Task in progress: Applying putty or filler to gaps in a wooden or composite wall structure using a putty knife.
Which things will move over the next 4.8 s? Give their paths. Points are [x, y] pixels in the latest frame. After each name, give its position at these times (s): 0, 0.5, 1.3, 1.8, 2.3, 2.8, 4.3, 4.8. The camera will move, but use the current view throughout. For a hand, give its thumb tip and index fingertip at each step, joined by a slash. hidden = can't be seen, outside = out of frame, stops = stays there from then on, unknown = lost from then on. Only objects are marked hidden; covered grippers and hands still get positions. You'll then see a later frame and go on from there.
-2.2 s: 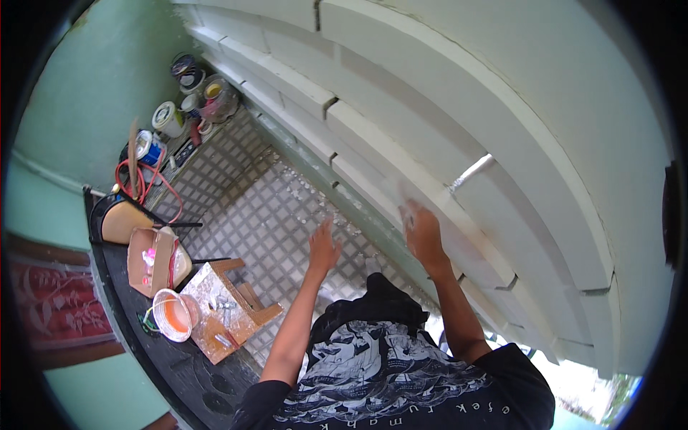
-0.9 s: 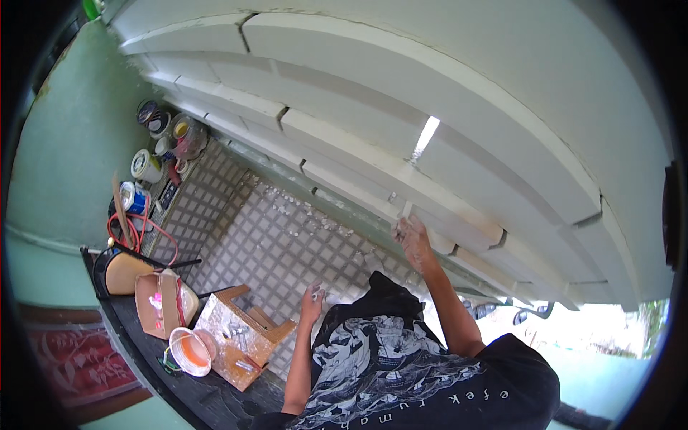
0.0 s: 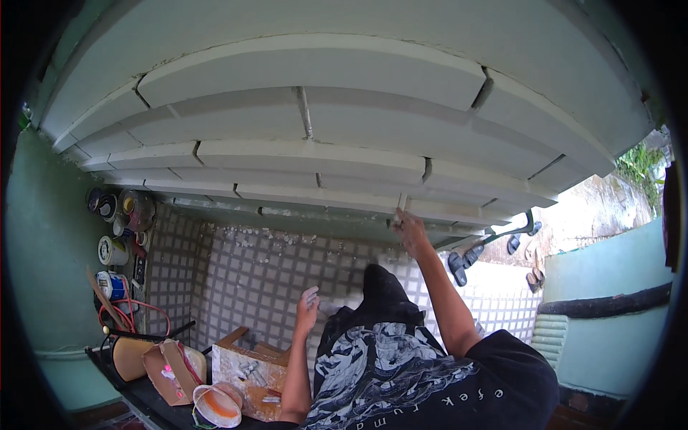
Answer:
narrow white sanding stick: [401, 205] [406, 210] [412, 183] [413, 187] [415, 187] [417, 182] [407, 192] [409, 191]
small dusty piece of sandpaper: [312, 299] [329, 300] [371, 296] [361, 276] hidden hidden hidden hidden
left hand: [316, 298]/[314, 288] [333, 297]/[328, 289] [376, 295]/[371, 286] [368, 278]/[363, 265] [388, 197]/[393, 167] unknown
right hand: [399, 208]/[394, 213] [404, 225]/[401, 222] [411, 193]/[405, 198] [415, 196]/[404, 202] [415, 199]/[411, 213] [415, 187]/[412, 198] [405, 198]/[397, 206] [407, 195]/[400, 207]

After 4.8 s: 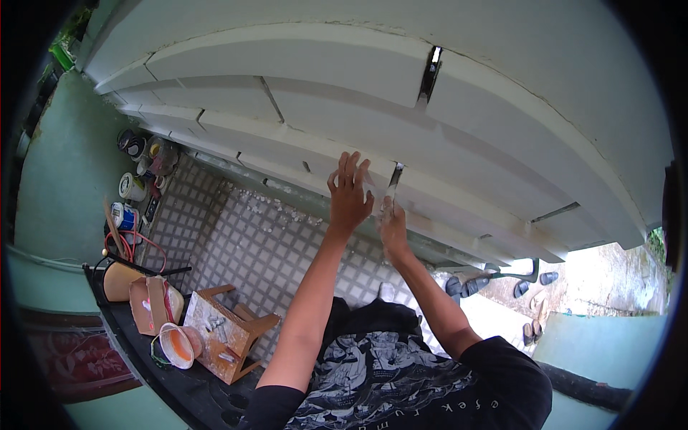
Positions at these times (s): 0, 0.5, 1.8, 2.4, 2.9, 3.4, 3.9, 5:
narrow white sanding stick: [389, 197] [392, 189] [389, 198] [390, 214] [387, 221] [356, 230] [324, 228] [441, 223]
small dusty piece of sandpaper: hidden hidden hidden hidden [407, 249] [386, 245] [353, 250] [462, 207]
left hand: [365, 193]/[364, 161] [368, 193]/[365, 161] [370, 195]/[362, 164] [398, 217]/[397, 213] [391, 229]/[386, 223] [364, 232]/[344, 226] [332, 224]/[338, 226] [441, 230]/[442, 221]
right hand: [384, 200]/[375, 211] [386, 197]/[375, 208] [388, 206]/[381, 221] [387, 239]/[392, 232] [397, 246]/[401, 239] [374, 248]/[377, 240] [346, 258]/[342, 243] [452, 221]/[454, 203]

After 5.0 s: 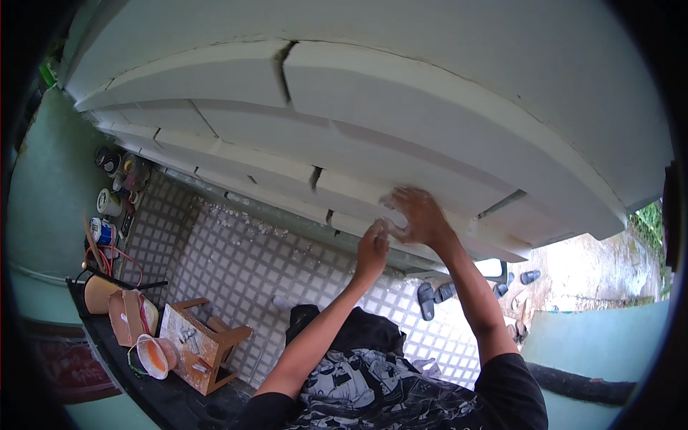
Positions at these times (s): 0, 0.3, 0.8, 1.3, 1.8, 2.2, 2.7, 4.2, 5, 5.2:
narrow white sanding stick: [382, 226] hidden hidden hidden [307, 217] [317, 202] [235, 178] [263, 196] [282, 256] [260, 293]
small dusty piece of sandpaper: [393, 206] [390, 209] [385, 205] [389, 213] [400, 216] [405, 217] [344, 212] [223, 159] [210, 161] [210, 166]
left hand: [382, 233]/[383, 224] [422, 252]/[423, 251] [477, 258]/[476, 252] [411, 248]/[413, 236] [308, 214]/[304, 202] [315, 204]/[319, 194] [237, 176]/[238, 169] [264, 193]/[267, 191] [288, 262]/[283, 253] [266, 292]/[260, 288]
right hand: [383, 222]/[385, 203] [375, 227]/[380, 206] [373, 227]/[379, 206] [376, 231]/[380, 210] [389, 229]/[390, 212] [395, 227]/[394, 212] [335, 214]/[332, 207] [212, 178]/[222, 160] [200, 166]/[214, 160] [207, 168]/[212, 161]

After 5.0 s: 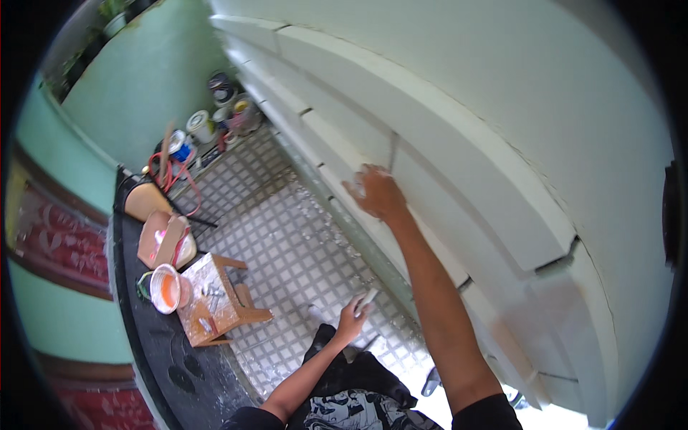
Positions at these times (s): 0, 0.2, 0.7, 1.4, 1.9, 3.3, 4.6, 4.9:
narrow white sanding stick: [367, 300] [321, 313] [295, 285] [279, 223] [313, 161] [287, 121] [251, 88] [264, 102]
small dusty piece of sandpaper: [360, 185] [357, 190] [376, 195] [353, 184] [301, 119] [293, 112] [292, 111] [296, 115]
left hand: [370, 309]/[369, 298] [328, 316]/[323, 309] [298, 289]/[295, 283] [281, 224]/[282, 222] [313, 162]/[317, 158] [285, 126]/[291, 124] [252, 89]/[252, 86] [264, 101]/[265, 100]
right hand: [348, 185]/[363, 185] [353, 190]/[360, 185] [369, 198]/[377, 193] [344, 188]/[349, 182] [293, 133]/[294, 115] [282, 112]/[299, 114] [285, 104]/[302, 113] [290, 108]/[305, 116]

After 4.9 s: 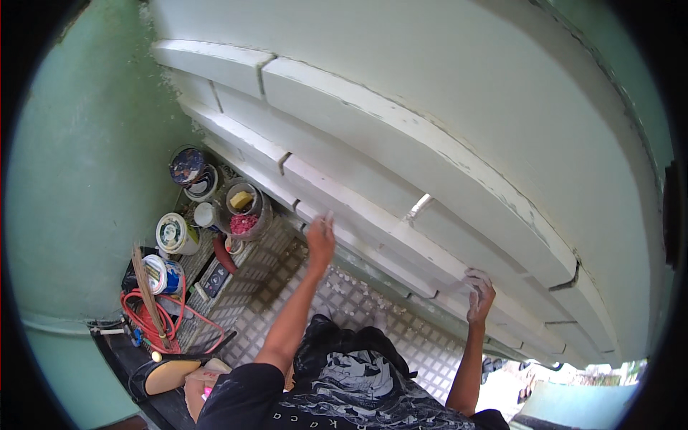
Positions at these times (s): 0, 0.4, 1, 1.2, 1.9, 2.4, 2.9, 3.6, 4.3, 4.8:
narrow white sanding stick: [328, 221] [414, 282] [444, 297] [443, 298] [392, 367] [399, 383] [440, 265] [364, 220] [284, 171] [249, 139]
small dusty piece of sandpaper: [473, 292] [472, 290] [494, 296] [490, 295] [419, 374] [389, 393] [361, 361] [312, 324] [211, 283] [196, 265]
left hand: [330, 221]/[326, 215] [410, 285]/[412, 279] [443, 298]/[444, 293] [444, 299]/[442, 290] [392, 368]/[391, 361] [403, 386]/[392, 381] [365, 361]/[360, 352] [316, 323]/[314, 315] [213, 281]/[215, 276] [197, 263]/[199, 259]
right hand: [471, 291]/[469, 282] [466, 289]/[464, 284] [490, 300]/[485, 296] [489, 299]/[483, 297] [418, 378]/[414, 369] [409, 393]/[403, 381] [435, 283]/[439, 268] [361, 244]/[363, 228] [281, 180]/[288, 163] [238, 154]/[242, 142]

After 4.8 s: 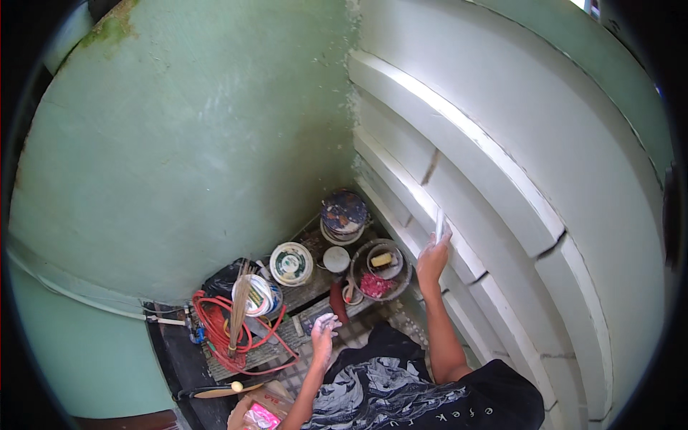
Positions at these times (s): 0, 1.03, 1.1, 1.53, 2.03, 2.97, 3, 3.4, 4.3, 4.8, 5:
narrow white sanding stick: [439, 227] [357, 148] [357, 142] [382, 175] [412, 219] [480, 413] [480, 418] outside outside outside outside
small dusty piece of sandpaper: [327, 322] [317, 322] [316, 322] [312, 330] [310, 339] [413, 377] [416, 379] [481, 427] outside stops
left hand: [331, 322]/[330, 316] [321, 320]/[319, 314] [321, 320]/[319, 314] [314, 328]/[312, 322] [312, 337]/[312, 330] [418, 377]/[420, 369] [420, 380]/[422, 372] [483, 429]/[490, 419] outside outside outside
right hand: [423, 238]/[429, 225] [355, 157]/[357, 141] [360, 150]/[368, 134] [356, 152]/[355, 138] [421, 238]/[431, 218] [480, 416]/[480, 410] [479, 420]/[480, 415] outside outside outside outside

